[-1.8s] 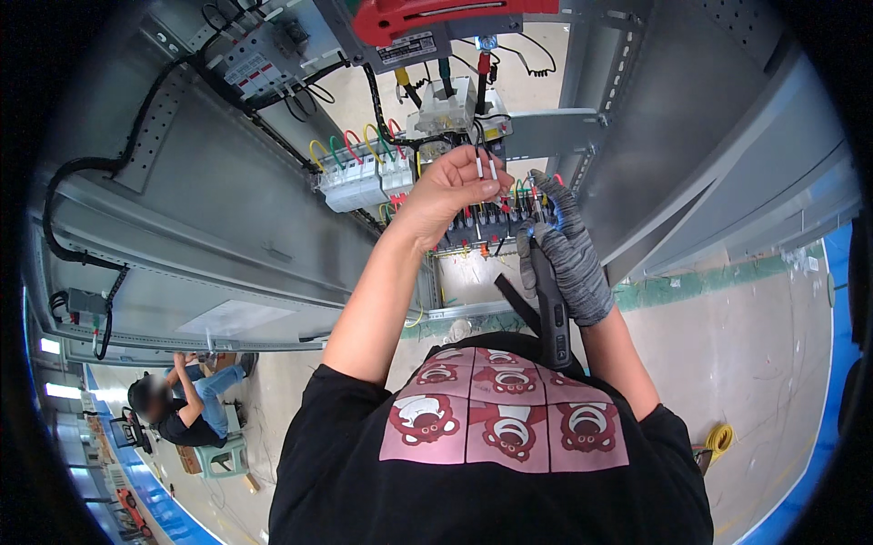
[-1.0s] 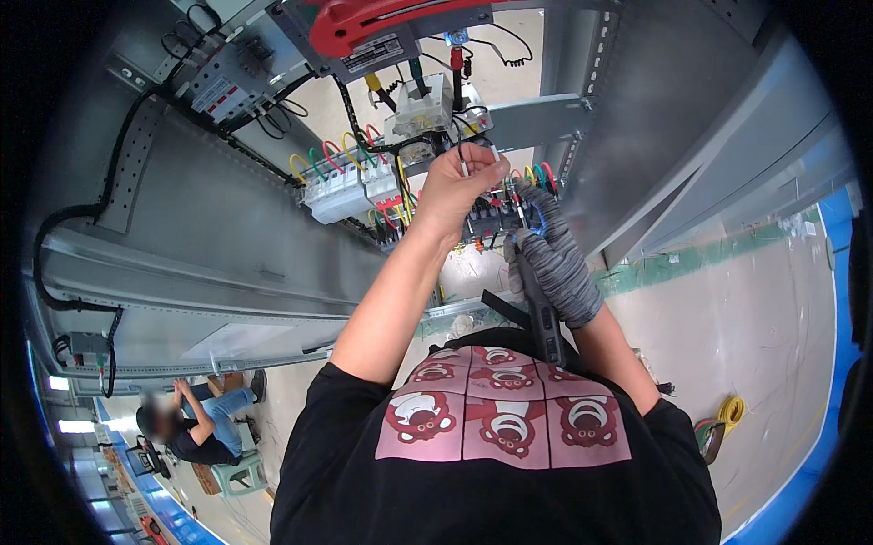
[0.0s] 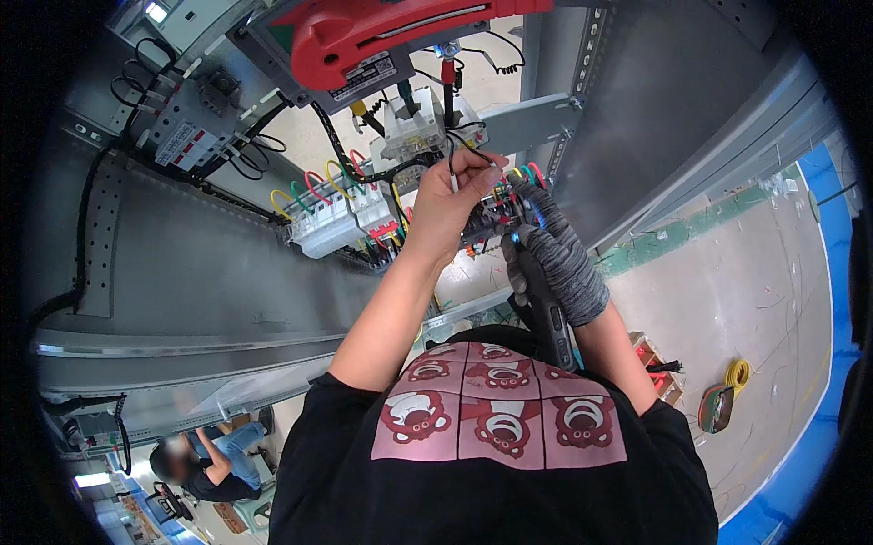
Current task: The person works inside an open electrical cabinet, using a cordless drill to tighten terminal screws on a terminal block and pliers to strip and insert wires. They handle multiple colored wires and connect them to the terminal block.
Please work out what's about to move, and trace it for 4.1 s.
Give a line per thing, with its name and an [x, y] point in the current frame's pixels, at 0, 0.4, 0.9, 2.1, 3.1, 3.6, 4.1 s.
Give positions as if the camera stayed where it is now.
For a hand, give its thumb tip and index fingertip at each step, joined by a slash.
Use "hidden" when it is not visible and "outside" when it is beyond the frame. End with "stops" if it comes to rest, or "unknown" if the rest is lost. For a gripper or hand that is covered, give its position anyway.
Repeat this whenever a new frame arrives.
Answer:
black wire with white sleeve and red lug: [488, 161] [483, 163] [476, 141] [475, 173] [483, 163] hidden hidden
black wire with white sleeve and red lug: [453, 177] [449, 177] [442, 161] [450, 161] [453, 159] hidden hidden
left hand: [499, 174]/[499, 167] [489, 170]/[487, 170] [472, 145]/[478, 158] [464, 181]/[468, 174] [461, 177]/[456, 161] [462, 181]/[475, 171] [439, 170]/[460, 164]
right hand: [523, 232]/[515, 187] [522, 237]/[508, 190] [513, 231]/[495, 191] [504, 231]/[489, 195] [502, 217]/[484, 190] [507, 218]/[488, 192] [498, 200]/[475, 182]

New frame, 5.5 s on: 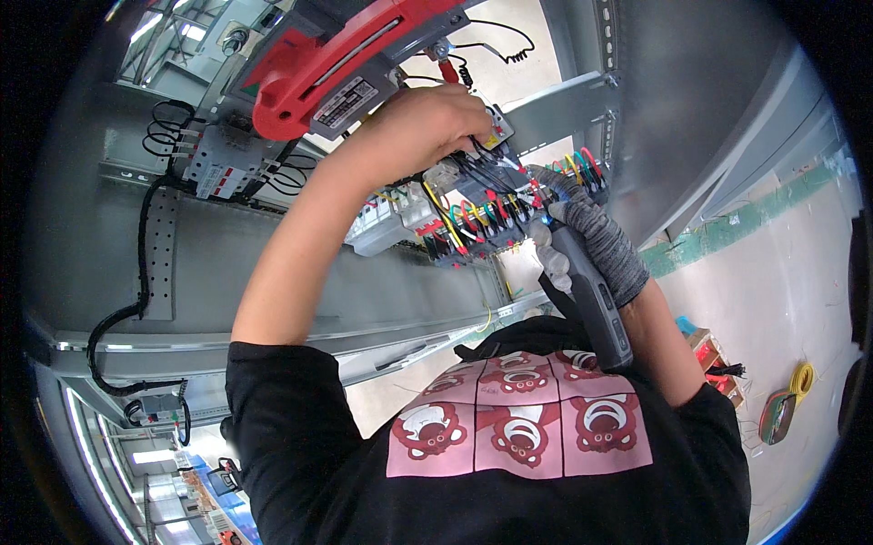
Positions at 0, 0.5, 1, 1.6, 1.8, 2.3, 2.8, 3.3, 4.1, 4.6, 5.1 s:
black cordless screwdriver: [589, 289] [593, 290] [602, 298] [609, 297] [608, 298] [583, 294] [519, 284] [514, 283] [522, 276] stops
black wire with white sleeve and red lug: [488, 155] [483, 147] [486, 153] [498, 157] [506, 176] [500, 163] [475, 169] [482, 164] hidden hidden hidden
left hand: [473, 144]/[480, 131] [456, 152]/[455, 136] [465, 147]/[487, 134] [482, 160]/[481, 148] [496, 177]/[490, 162] [481, 169]/[490, 157] [468, 172]/[471, 154] [474, 172]/[478, 158] [477, 179]/[479, 165] [465, 173]/[475, 158] [470, 172]/[477, 155]
right hand: [554, 208]/[533, 180] [562, 206]/[544, 181] [570, 213]/[542, 183] [575, 214]/[551, 176] [576, 211]/[553, 176] [544, 212]/[519, 190] [491, 201]/[479, 171] [493, 199]/[487, 167] [510, 256]/[509, 233] [503, 249]/[499, 261] [502, 256]/[497, 256]

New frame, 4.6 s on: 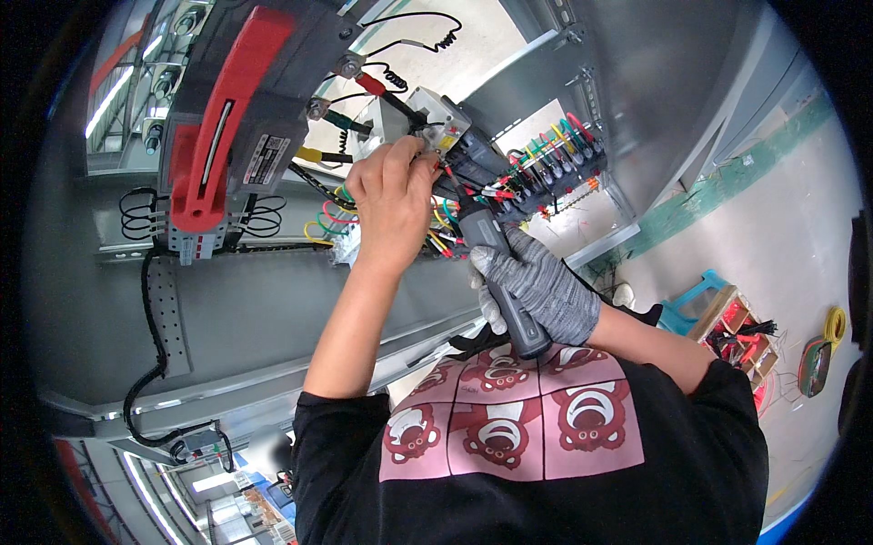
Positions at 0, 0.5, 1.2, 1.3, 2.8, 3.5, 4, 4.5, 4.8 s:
black cordless screwdriver: [501, 274] [510, 265] [528, 273] [528, 275] [488, 115] [518, 170] [515, 179] [527, 187] [515, 208]
black wire with white sleeve and red lug: hidden hidden [430, 164] [429, 165] hidden [456, 149] [464, 159] hidden hidden
left hand: [431, 176]/[435, 159] [435, 174]/[435, 156] [433, 172]/[427, 160] [433, 172]/[428, 160] [477, 145]/[469, 140] [469, 159]/[467, 154] [475, 168]/[466, 156] [479, 184]/[474, 182] [484, 187]/[472, 179]
right hand: [476, 255]/[478, 265] [478, 261]/[478, 259] [495, 271]/[495, 254] [497, 272]/[496, 260] [501, 137]/[499, 87] [497, 152]/[513, 128] [506, 143]/[518, 131] [524, 158]/[534, 135] [520, 168]/[522, 138]

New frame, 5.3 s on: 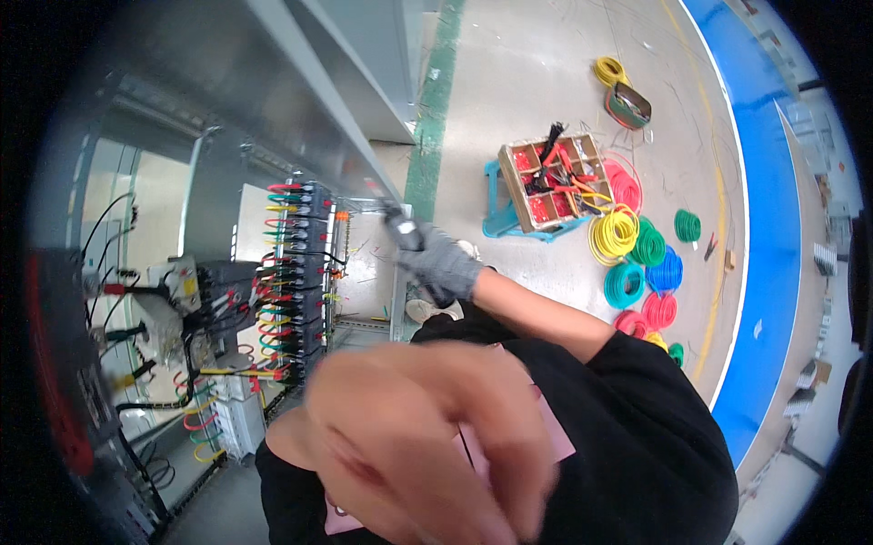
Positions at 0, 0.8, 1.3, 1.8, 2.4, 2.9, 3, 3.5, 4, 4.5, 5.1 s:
black cordless screwdriver: [416, 255] [554, 158] [566, 157] [566, 157] [566, 157] hidden hidden hidden hidden hidden hidden
yellow-handled cutting pliers: hidden [596, 180] [596, 180] [591, 185] [609, 199] [577, 132] [533, 160] [356, 384] [245, 212] [186, 280] [184, 281]
black wire with white sleeve and red lug: hidden hidden hidden hidden hidden hidden hidden hidden [204, 264] [179, 261] [171, 264]
left hand: outside/[452, 533] [669, 125]/[671, 147] [681, 124]/[688, 134] [629, 127]/[630, 137] [596, 151]/[598, 156] [582, 166]/[543, 120] [535, 158]/[517, 123] [355, 302]/[293, 262] [201, 274]/[199, 271] [172, 274]/[173, 264] [167, 279]/[170, 270]
right hand: [390, 257]/[397, 229] [524, 209]/[535, 201] [539, 216]/[549, 204] [595, 205]/[599, 201] [612, 214]/[614, 214] [607, 146]/[597, 150] [562, 151]/[544, 151] [409, 301]/[366, 250] [292, 218]/[275, 203] [248, 273]/[237, 238] [245, 268]/[234, 237]

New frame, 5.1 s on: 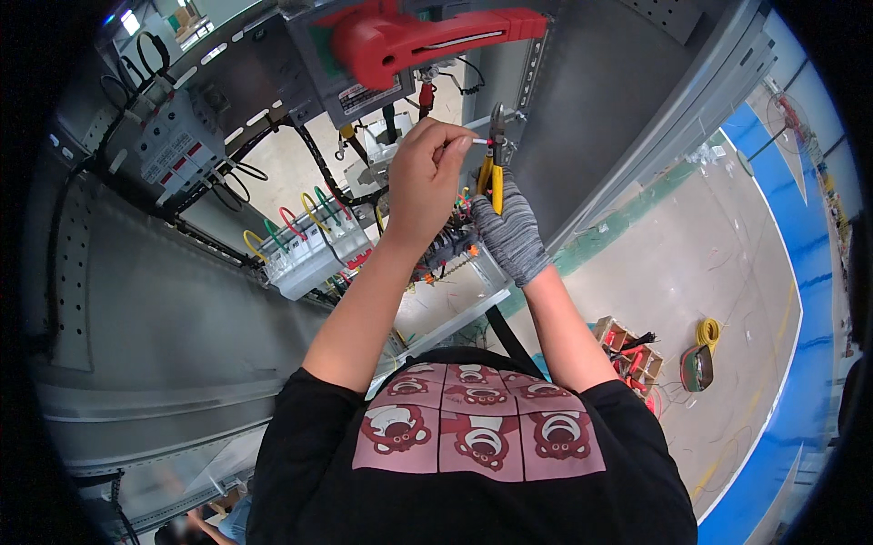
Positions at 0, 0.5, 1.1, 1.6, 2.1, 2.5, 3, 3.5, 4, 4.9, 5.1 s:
yellow-handled cutting pliers: [494, 159] [495, 160] [497, 158] [496, 156] [562, 167] [573, 164] [515, 155] [506, 164] [504, 170] stops
black wire with white sleeve and red lug: [479, 140] [476, 144] [473, 142] [473, 140] [446, 146] stops
black wire with white sleeve and red lug: hidden hidden hidden hidden [472, 188] [475, 193] [494, 151] [491, 150] [488, 150] stops
left hand: [464, 141]/[468, 141] [473, 144]/[472, 146] [472, 141]/[471, 144] [472, 142]/[471, 142] [444, 212]/[458, 202] [460, 177]/[462, 168] [488, 153]/[482, 148] [491, 154]/[487, 149] [484, 155]/[483, 150] stops
right hand: [476, 199]/[482, 177] [478, 185]/[484, 171] [479, 189]/[490, 177] [482, 182]/[493, 172] [541, 195]/[541, 172] [550, 193]/[541, 179] [500, 194]/[501, 180] [494, 203]/[496, 182] [493, 200]/[495, 199] [492, 200]/[497, 210] [491, 196]/[494, 193]

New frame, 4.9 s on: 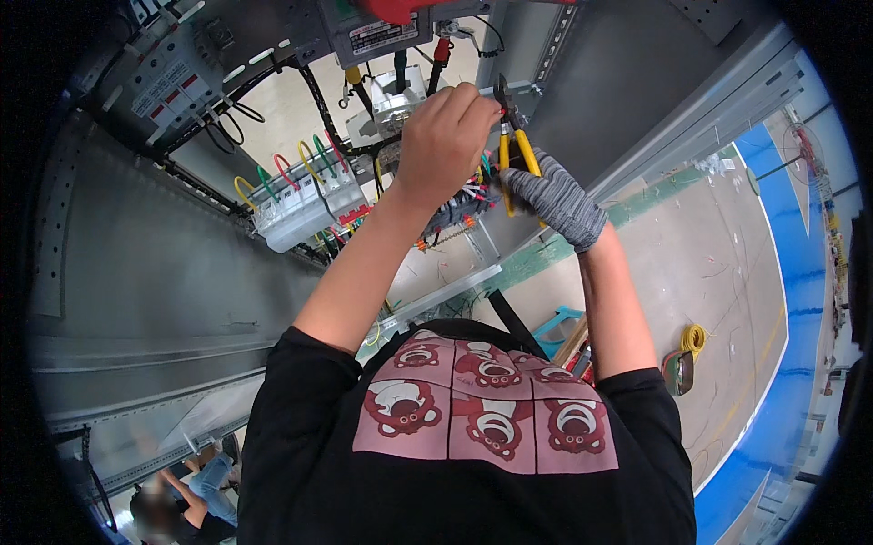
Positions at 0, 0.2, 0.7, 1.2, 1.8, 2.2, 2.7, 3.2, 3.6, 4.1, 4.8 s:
yellow-handled cutting pliers: [513, 134] [510, 136] [584, 185] [556, 217] [542, 212] [523, 186] [527, 178] [483, 147] [473, 133] [521, 131] [504, 143]
black wire with white sleeve and red lug: [496, 112] [500, 116] [474, 152] [474, 152] [474, 152] [474, 152] [474, 152] [474, 152] [474, 152] [474, 152] hidden
bunch of black wires with red lugs: hidden hidden [448, 182] [435, 171] [439, 173] [430, 179] [423, 182] [429, 175] [430, 179] [444, 181] [439, 173]
left hand: [493, 117]/[491, 110] [495, 117]/[493, 110] [433, 158]/[439, 142] [440, 199]/[444, 185] [456, 191]/[459, 176] [449, 192]/[454, 190] [433, 198]/[435, 187] [446, 195]/[447, 174] [443, 206]/[431, 168] [445, 193]/[448, 175] [444, 188]/[438, 176]
right hand: [498, 167]/[502, 178] [497, 163]/[501, 161] [571, 204]/[553, 185] [538, 235]/[530, 226] [519, 227]/[513, 219] [477, 216]/[493, 196] [480, 204]/[498, 172] [463, 161]/[470, 136] [458, 150]/[468, 131] [477, 153]/[492, 139] [465, 175]/[476, 169]

